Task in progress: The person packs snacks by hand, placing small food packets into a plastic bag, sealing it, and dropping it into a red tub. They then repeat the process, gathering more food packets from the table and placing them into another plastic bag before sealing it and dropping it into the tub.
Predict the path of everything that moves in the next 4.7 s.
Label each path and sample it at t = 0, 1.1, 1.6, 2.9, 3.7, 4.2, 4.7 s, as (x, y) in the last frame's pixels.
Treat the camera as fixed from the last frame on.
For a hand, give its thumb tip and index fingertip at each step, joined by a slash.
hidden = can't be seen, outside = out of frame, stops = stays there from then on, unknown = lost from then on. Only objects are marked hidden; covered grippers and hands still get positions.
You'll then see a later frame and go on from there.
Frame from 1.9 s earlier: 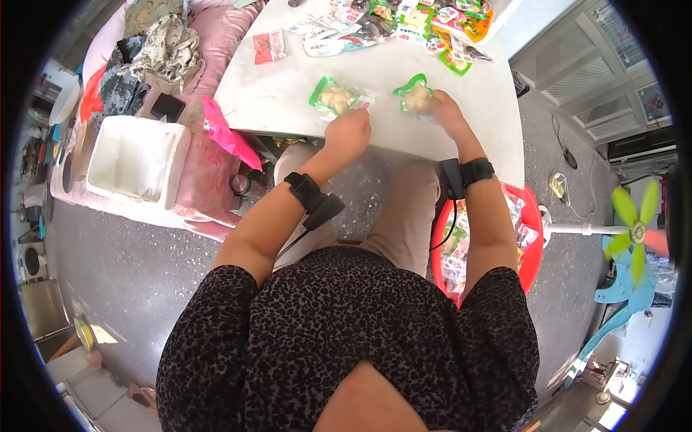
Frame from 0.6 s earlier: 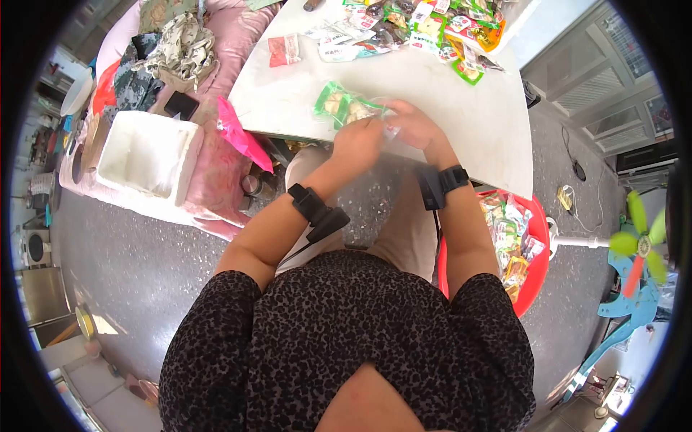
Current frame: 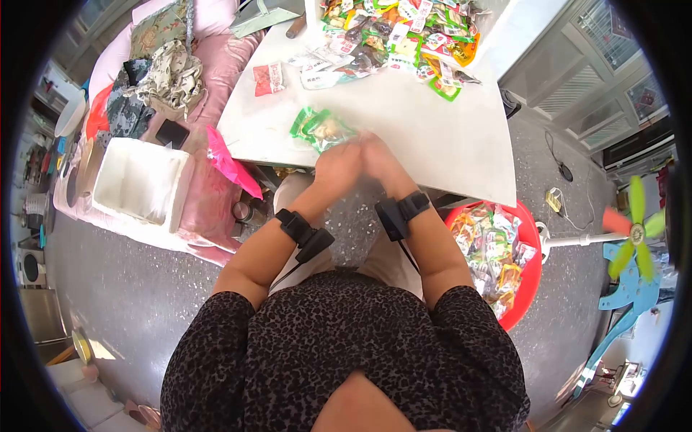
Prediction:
green and white snack packet: (442, 84) (442, 84) hidden (415, 68) (402, 116) (405, 117) (406, 138)
orange snack packet: (439, 68) (435, 62) (435, 67) (440, 75) (443, 88) stops
green-edged packet of dark snacks: (464, 78) (463, 70) (465, 78) (462, 90) (466, 97) stops
right hand: (354, 137)/(345, 134) (433, 81)/(446, 76) (435, 83)/(443, 78) (422, 78)/(423, 80) (433, 132)/(446, 123) (426, 120)/(427, 115) (433, 140)/(423, 130)

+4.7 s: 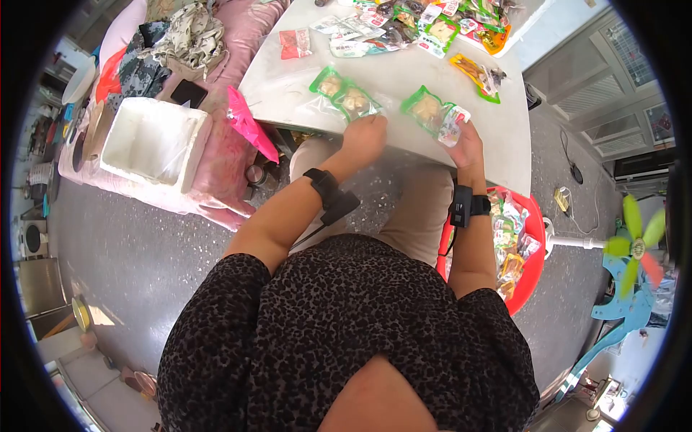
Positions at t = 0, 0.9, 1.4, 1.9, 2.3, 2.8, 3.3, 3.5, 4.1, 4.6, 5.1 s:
clear plastic zip bag: (347, 96) (356, 107) (372, 89) (367, 100) (372, 94) (375, 104) (365, 118) (370, 131) (370, 112) (376, 110) (389, 109)
green and white snack packet: (330, 84) (337, 91) hidden hidden hidden hidden hidden hidden hidden hidden (376, 127)
green and white snack packet: (356, 102) (352, 115) hidden hidden hidden hidden hidden hidden hidden hidden hidden
green and white snack packet: (435, 114) (367, 113) (375, 83) (369, 99) (369, 95) (377, 104) (375, 106) (374, 106) (371, 108) (373, 112) (389, 104)
left hand: (381, 129)/(378, 129) (391, 133)/(388, 128) (365, 61)/(367, 62) (352, 75)/(353, 77) (361, 65)/(362, 67) (367, 77)/(367, 78) (375, 81)/(375, 83) (384, 93)/(384, 94) (364, 78)/(363, 78) (355, 110)/(354, 97) (371, 73)/(367, 61)
right hand: (460, 120)/(451, 109) (394, 129)/(386, 116) (387, 63)/(385, 67) (396, 84)/(399, 83) (409, 70)/(408, 73) (405, 70)/(398, 61) (396, 110)/(396, 111) (391, 121)/(391, 123) (414, 100)/(403, 92) (410, 89)/(416, 89) (430, 84)/(427, 77)

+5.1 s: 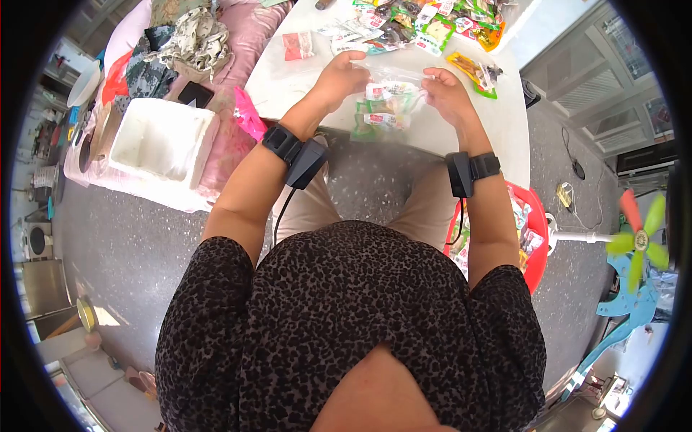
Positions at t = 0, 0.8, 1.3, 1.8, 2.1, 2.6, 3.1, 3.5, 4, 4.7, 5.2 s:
clear plastic zip bag: (387, 104) (378, 104) (386, 107) (391, 99) (386, 97) (393, 105) (393, 109) (399, 89) (393, 132) (393, 123) (393, 123)
green and white snack packet: (387, 99) (377, 86) (387, 91) (399, 88) (397, 90) hidden hidden hidden hidden hidden hidden
left hand: (369, 70)/(365, 59) (364, 79)/(377, 85) (364, 94)/(372, 96) (371, 87)/(373, 90) (372, 89)/(373, 94) (384, 95)/(385, 93) (385, 97)/(384, 100) (381, 84)/(381, 76) (383, 155)/(391, 149) (390, 151)/(391, 140) (363, 115)/(361, 115)
right hand: (425, 80)/(423, 73) (392, 101)/(395, 97) (400, 104)/(393, 102) (422, 97)/(421, 94) (421, 97)/(427, 81) (423, 95)/(424, 95) (421, 107)/(423, 104) (436, 84)/(439, 82) (439, 154)/(435, 145) (418, 135)/(428, 122) (399, 136)/(398, 134)

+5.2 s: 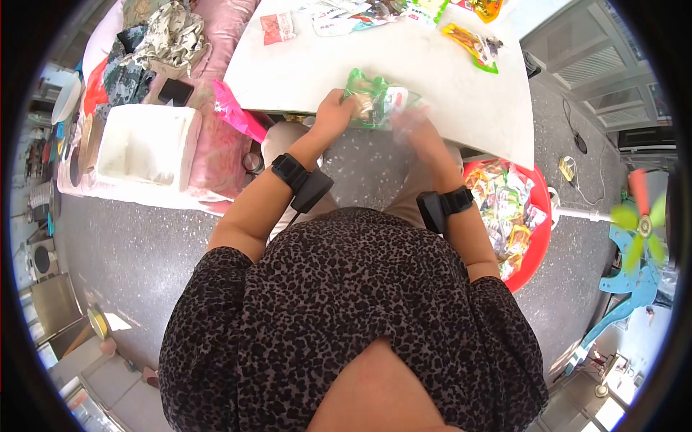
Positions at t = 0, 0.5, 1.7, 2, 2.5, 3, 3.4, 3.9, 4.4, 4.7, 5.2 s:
clear plastic zip bag: (386, 105) (389, 107) (396, 114) (391, 113) (403, 105) (400, 98) (395, 101) (402, 114) (399, 117) (400, 124) (418, 123)
green and white snack packet: hidden hidden (398, 92) (398, 88) (406, 74) (406, 76) (403, 75) (406, 88) (404, 94) (408, 105) (422, 104)
left hand: (352, 98)/(351, 97) (344, 90)/(342, 95) (366, 111)/(382, 106) (364, 111)/(378, 107) (363, 110)/(381, 99) (363, 100)/(366, 82) (358, 94)/(369, 76) (368, 113)/(384, 102) (368, 115)/(385, 102) (372, 118)/(387, 106) (369, 123)/(389, 111)
right hand: (394, 119)/(393, 116) (420, 114)/(412, 110) (426, 112)/(420, 98) (424, 111)/(422, 110) (443, 92)/(440, 90) (444, 86)/(438, 88) (435, 92)/(436, 94) (442, 68)/(431, 61) (440, 89)/(425, 91) (430, 109)/(420, 103) (466, 83)/(457, 69)

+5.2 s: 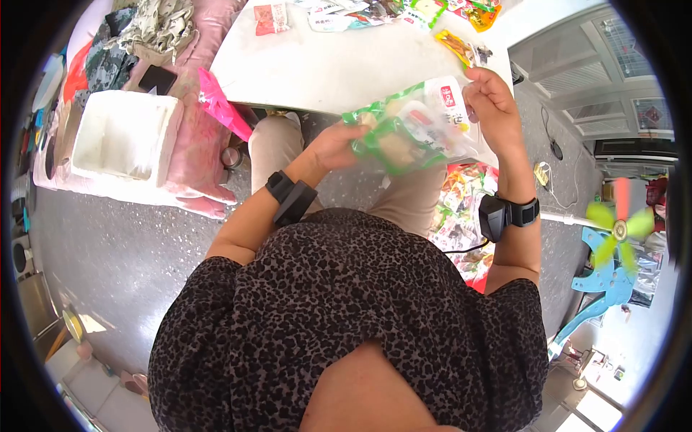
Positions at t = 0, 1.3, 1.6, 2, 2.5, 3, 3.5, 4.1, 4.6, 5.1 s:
clear plastic zip bag: (416, 127) (403, 123) (403, 129) (412, 135) (411, 149) (395, 126) (396, 118) (381, 110) (383, 105) (409, 116)
left hand: (367, 124)/(386, 113) (374, 109)/(383, 93) (379, 116)/(388, 98) (382, 122)/(397, 114) (386, 138)/(403, 129) (376, 117)/(390, 110) (372, 109)/(392, 104) (353, 103)/(377, 96) (346, 105)/(368, 92) (362, 80)/(369, 67)
right hand: (469, 94)/(461, 79) (434, 113)/(430, 107) (441, 104)/(430, 100) (439, 107)/(429, 108) (414, 153)/(406, 142) (450, 119)/(447, 111) (444, 113)/(445, 117) (438, 96)/(435, 96) (439, 86)/(440, 93) (451, 94)/(454, 96)

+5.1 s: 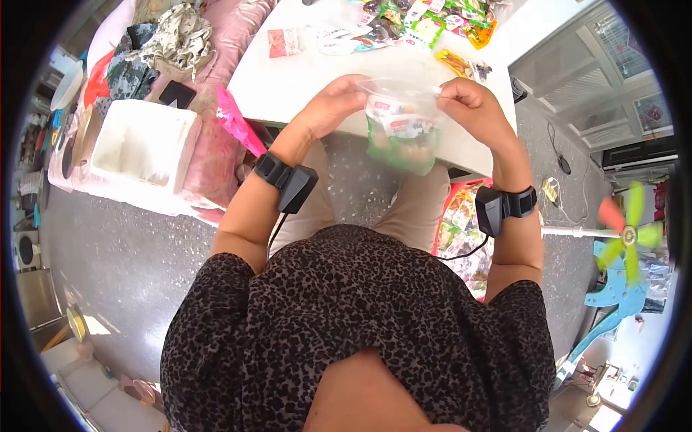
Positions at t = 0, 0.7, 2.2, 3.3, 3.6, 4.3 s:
clear plastic zip bag: (402, 124) (439, 168) (522, 278) (476, 275) (477, 269) (477, 269)
left hand: (362, 95)/(368, 84) (414, 132)/(414, 134) (340, 166)/(338, 165) (339, 173)/(338, 173) (344, 172)/(343, 170) (318, 390)/(376, 403)
right hand: (441, 104)/(444, 105) (441, 169)/(444, 154) (515, 286)/(511, 283) (473, 293)/(474, 295) (481, 246)/(482, 244) (413, 167)/(414, 163)

